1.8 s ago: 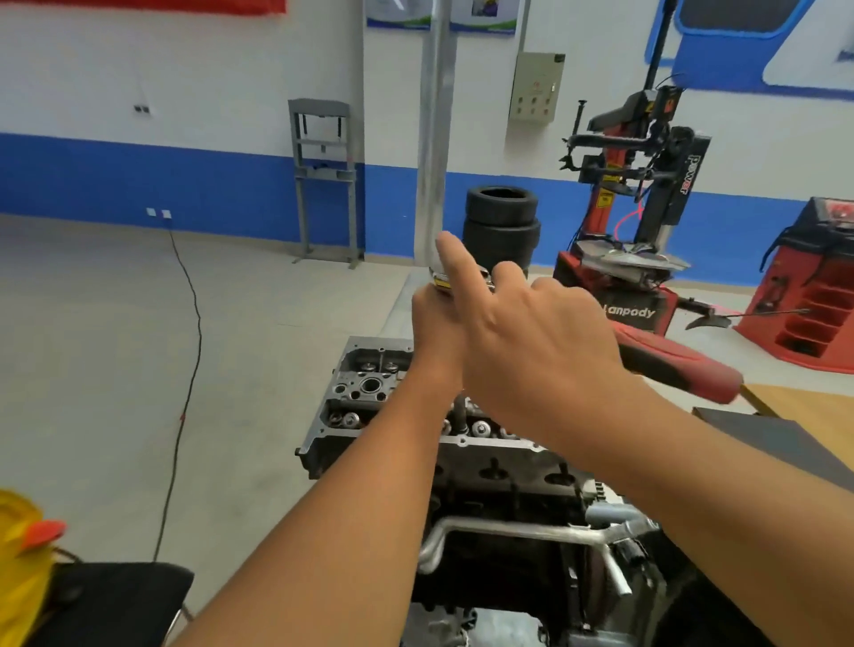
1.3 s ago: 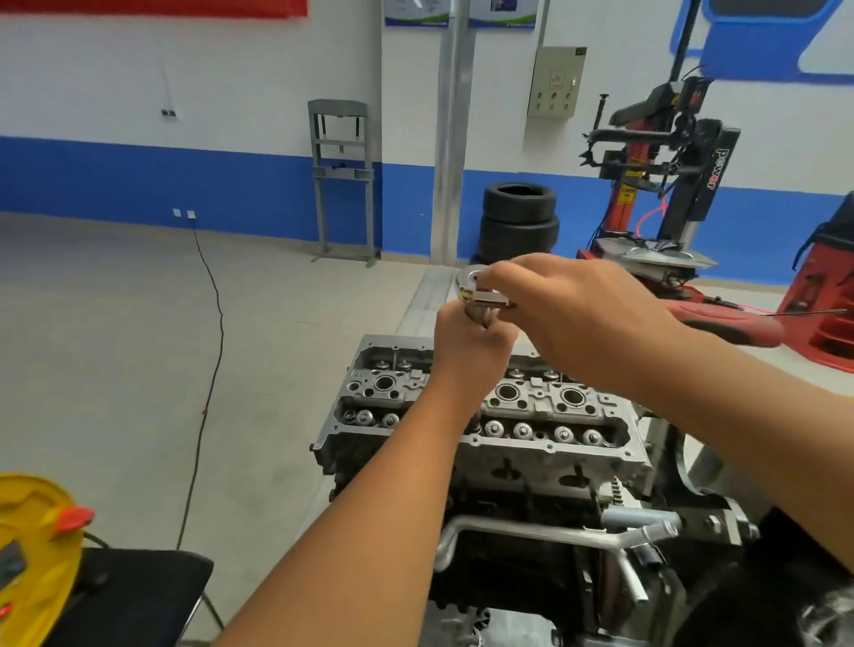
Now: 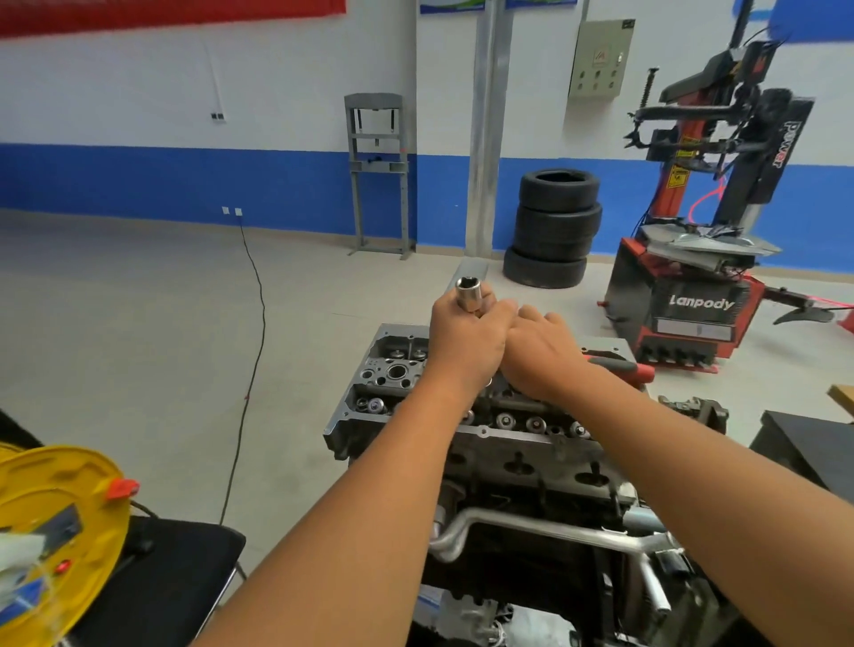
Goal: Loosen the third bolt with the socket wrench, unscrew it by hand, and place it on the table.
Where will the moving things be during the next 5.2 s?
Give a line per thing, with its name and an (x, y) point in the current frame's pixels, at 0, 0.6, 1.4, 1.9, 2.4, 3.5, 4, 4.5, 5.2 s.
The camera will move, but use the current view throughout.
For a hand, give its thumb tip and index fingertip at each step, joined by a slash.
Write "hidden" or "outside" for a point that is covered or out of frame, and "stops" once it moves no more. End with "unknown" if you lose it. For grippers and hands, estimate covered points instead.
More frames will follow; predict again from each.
chrome extension bar with socket: (468, 302) (474, 339) (487, 328) (501, 324) (507, 327) (490, 334) (492, 326) stops
left hand: (508, 306)/(496, 326) (477, 356)/(500, 343) (494, 372)/(517, 350) (497, 373)/(502, 355) (501, 378)/(501, 363) (494, 367)/(507, 351) (497, 364)/(500, 351) (499, 367)/(499, 353) (497, 367)/(504, 342)

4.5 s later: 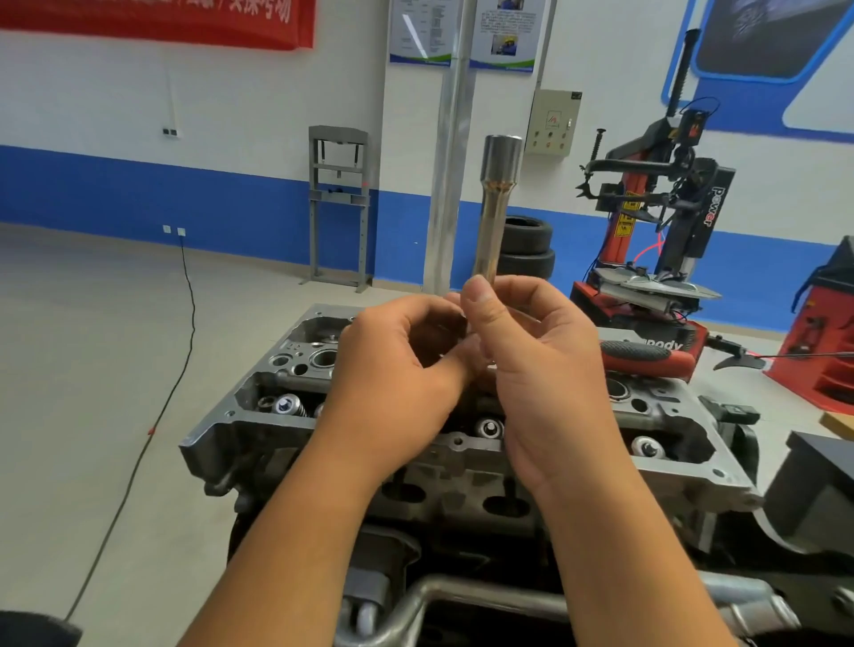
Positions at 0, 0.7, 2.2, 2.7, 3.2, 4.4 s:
left hand: (483, 339)/(483, 319) (481, 336)/(491, 301) (477, 335)/(487, 304) (475, 332)/(492, 303) (466, 329)/(485, 297) (469, 331)/(484, 302)

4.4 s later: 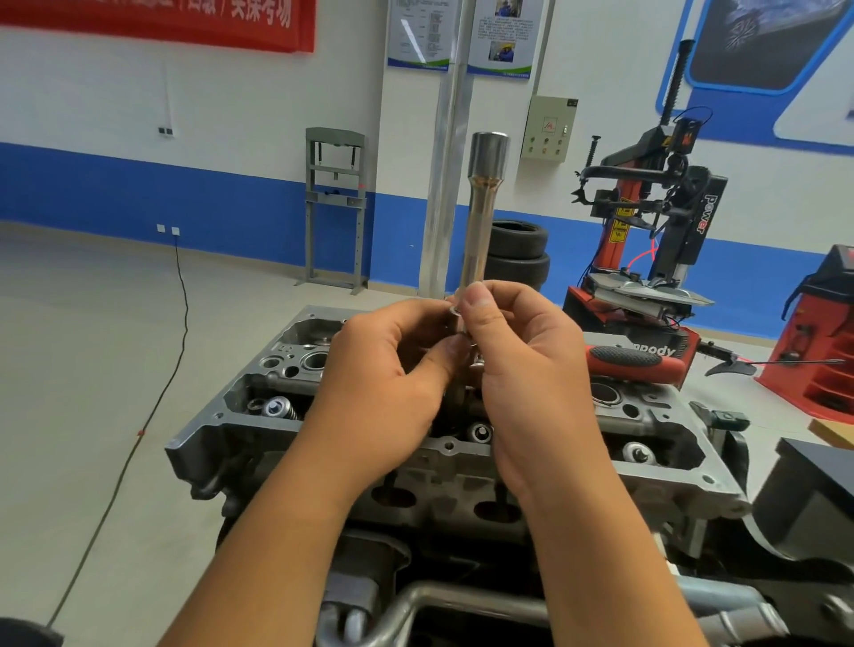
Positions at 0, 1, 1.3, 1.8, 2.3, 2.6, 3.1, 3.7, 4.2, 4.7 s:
left hand: (461, 335)/(477, 306) (460, 343)/(491, 327) (483, 349)/(483, 330) (470, 339)/(488, 322) (466, 339)/(482, 322) (465, 340)/(476, 323) (463, 345)/(466, 321) (465, 343)/(481, 315) (470, 348)/(466, 318) (470, 349)/(471, 321)
right hand: (465, 290)/(451, 300) (471, 285)/(445, 302) (462, 291)/(455, 297) (464, 288)/(447, 297) (465, 288)/(446, 297) (454, 292)/(459, 298) (444, 294)/(459, 297) (452, 294)/(460, 299) (451, 292)/(462, 300) (444, 292)/(462, 297)

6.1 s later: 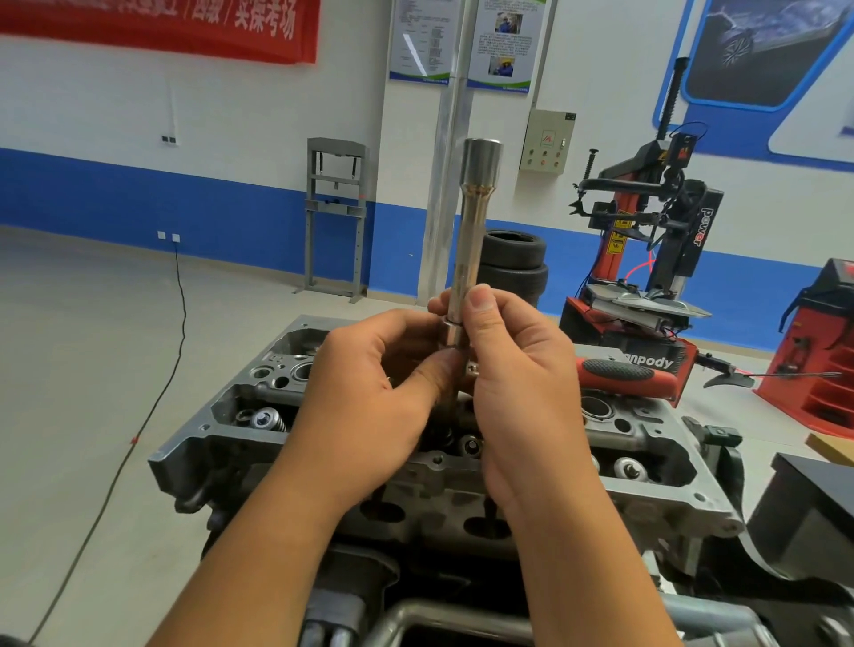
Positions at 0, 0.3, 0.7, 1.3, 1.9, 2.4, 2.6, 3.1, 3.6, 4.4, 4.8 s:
chrome extension bar with socket: (462, 285) (462, 275) (454, 285) (468, 281) (456, 281) (452, 281) (461, 281) (466, 279) (461, 283) (478, 293) (473, 293)
left hand: (463, 356)/(474, 326) (468, 348)/(477, 323) (457, 353)/(457, 319) (458, 347)/(468, 319) (454, 349)/(459, 320) (452, 352)/(454, 323) (453, 348)/(475, 322) (459, 351)/(476, 316) (459, 349)/(476, 321) (464, 354)/(458, 312) (461, 355)/(445, 308)
right hand: (471, 288)/(438, 305) (460, 293)/(453, 316) (428, 304)/(443, 315) (455, 299)/(445, 308) (450, 297)/(433, 304) (434, 301)/(437, 307) (451, 299)/(435, 306) (458, 295)/(431, 306) (466, 292)/(436, 308) (436, 305)/(452, 310) (429, 307)/(464, 314)

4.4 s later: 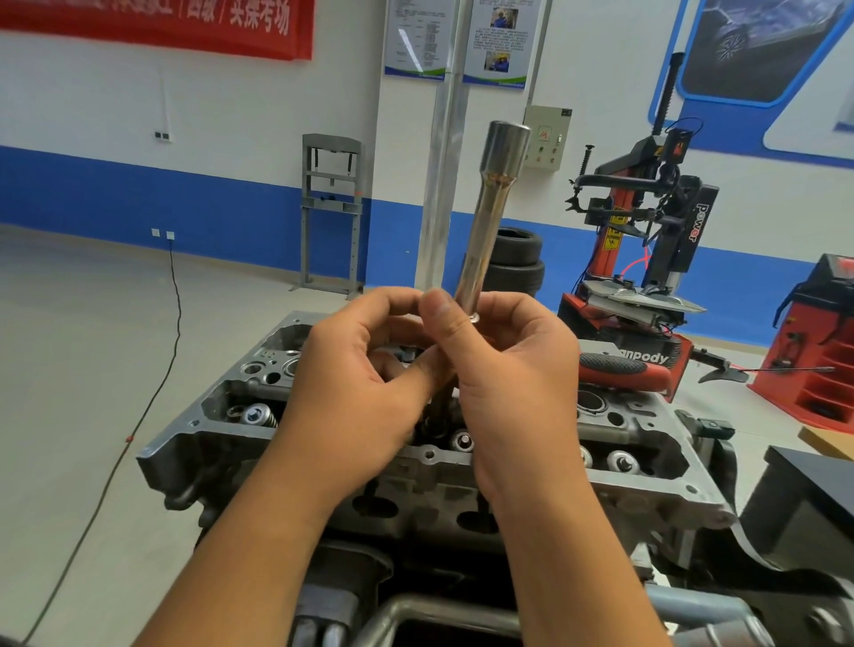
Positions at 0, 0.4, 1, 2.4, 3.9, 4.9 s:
chrome extension bar with socket: (470, 285) (464, 286) (437, 282) (446, 273) (464, 274) (455, 272)
left hand: (455, 348)/(449, 305) (453, 348)/(436, 301) (442, 352)/(426, 314) (449, 342)/(460, 316) (462, 353)/(444, 319) (454, 343)/(459, 310)
right hand: (427, 298)/(444, 303) (420, 300)/(455, 307) (412, 304)/(434, 299) (443, 288)/(431, 302) stops

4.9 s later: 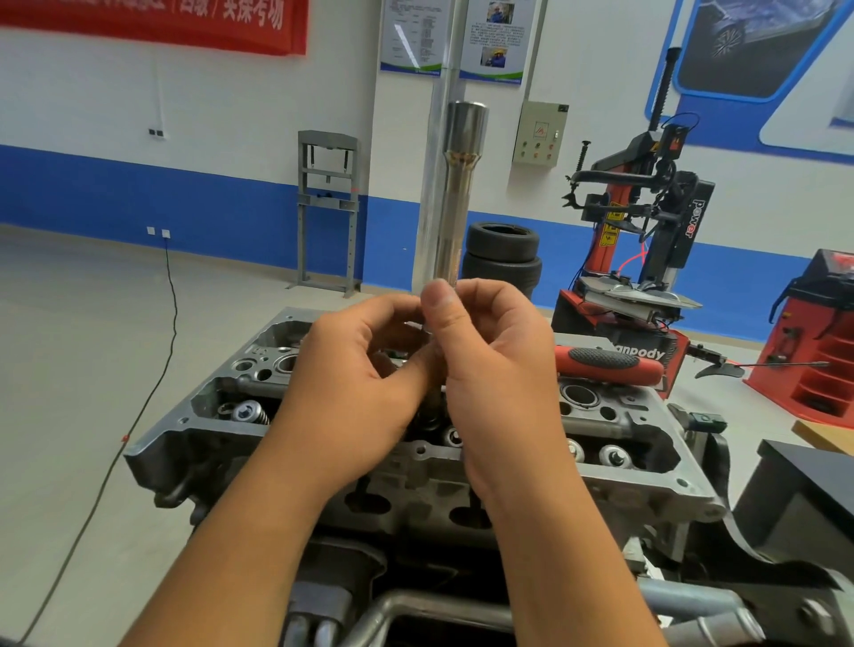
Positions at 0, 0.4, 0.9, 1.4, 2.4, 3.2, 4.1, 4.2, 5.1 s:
chrome extension bar with socket: (446, 267) (435, 266) (436, 267) (432, 267) (452, 265) (452, 266) (423, 264) (428, 262) (454, 261)
left hand: (444, 339)/(450, 305) (443, 348)/(433, 320) (444, 353)/(444, 313) (443, 345)/(436, 316) (449, 342)/(438, 312) (437, 361)/(461, 311) (448, 363)/(451, 306) (437, 361)/(461, 312) (448, 360)/(457, 323)
right hand: (429, 287)/(430, 294) (424, 286)/(421, 300) (423, 286)/(428, 302) (411, 290)/(425, 300) (429, 279)/(435, 294) (458, 274)/(430, 297) (414, 291)/(424, 302) (422, 285)/(424, 300) (426, 281)/(439, 290)

